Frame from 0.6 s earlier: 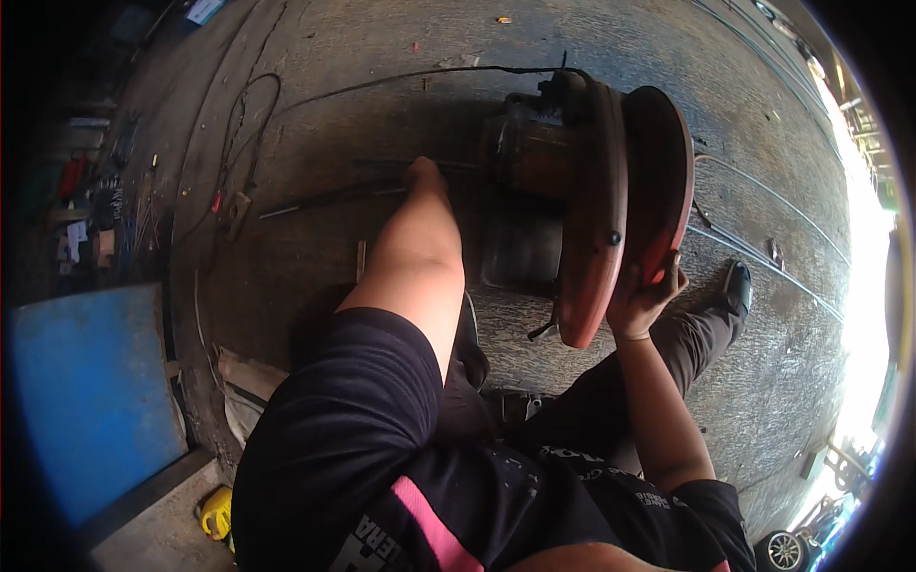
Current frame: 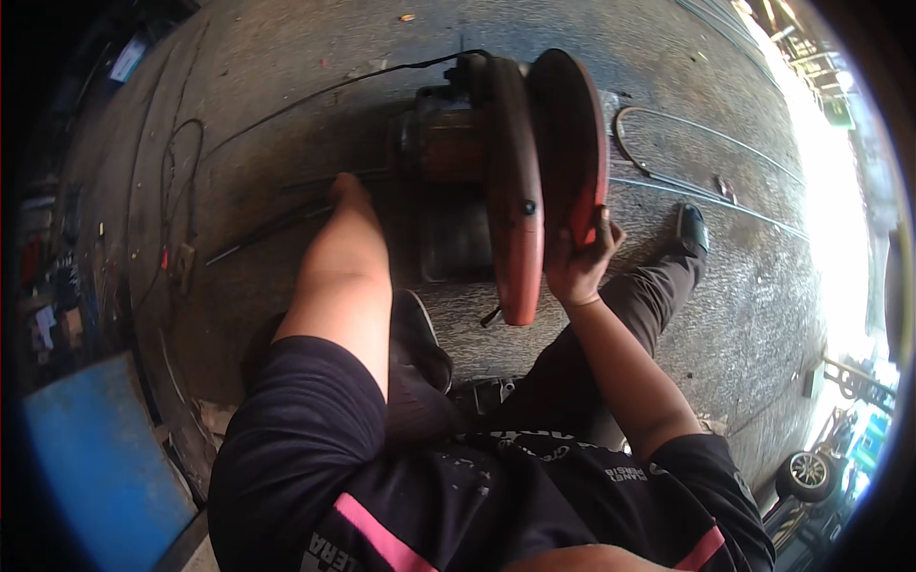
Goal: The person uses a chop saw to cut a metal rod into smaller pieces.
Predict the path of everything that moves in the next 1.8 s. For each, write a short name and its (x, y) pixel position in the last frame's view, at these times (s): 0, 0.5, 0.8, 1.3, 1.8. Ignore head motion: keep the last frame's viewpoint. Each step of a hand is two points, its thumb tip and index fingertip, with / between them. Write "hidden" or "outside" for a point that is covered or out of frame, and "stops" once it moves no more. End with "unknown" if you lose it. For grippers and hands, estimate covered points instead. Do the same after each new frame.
left hand: (364, 194)/(352, 189) (366, 189)/(342, 180) (347, 174)/(348, 195) stops

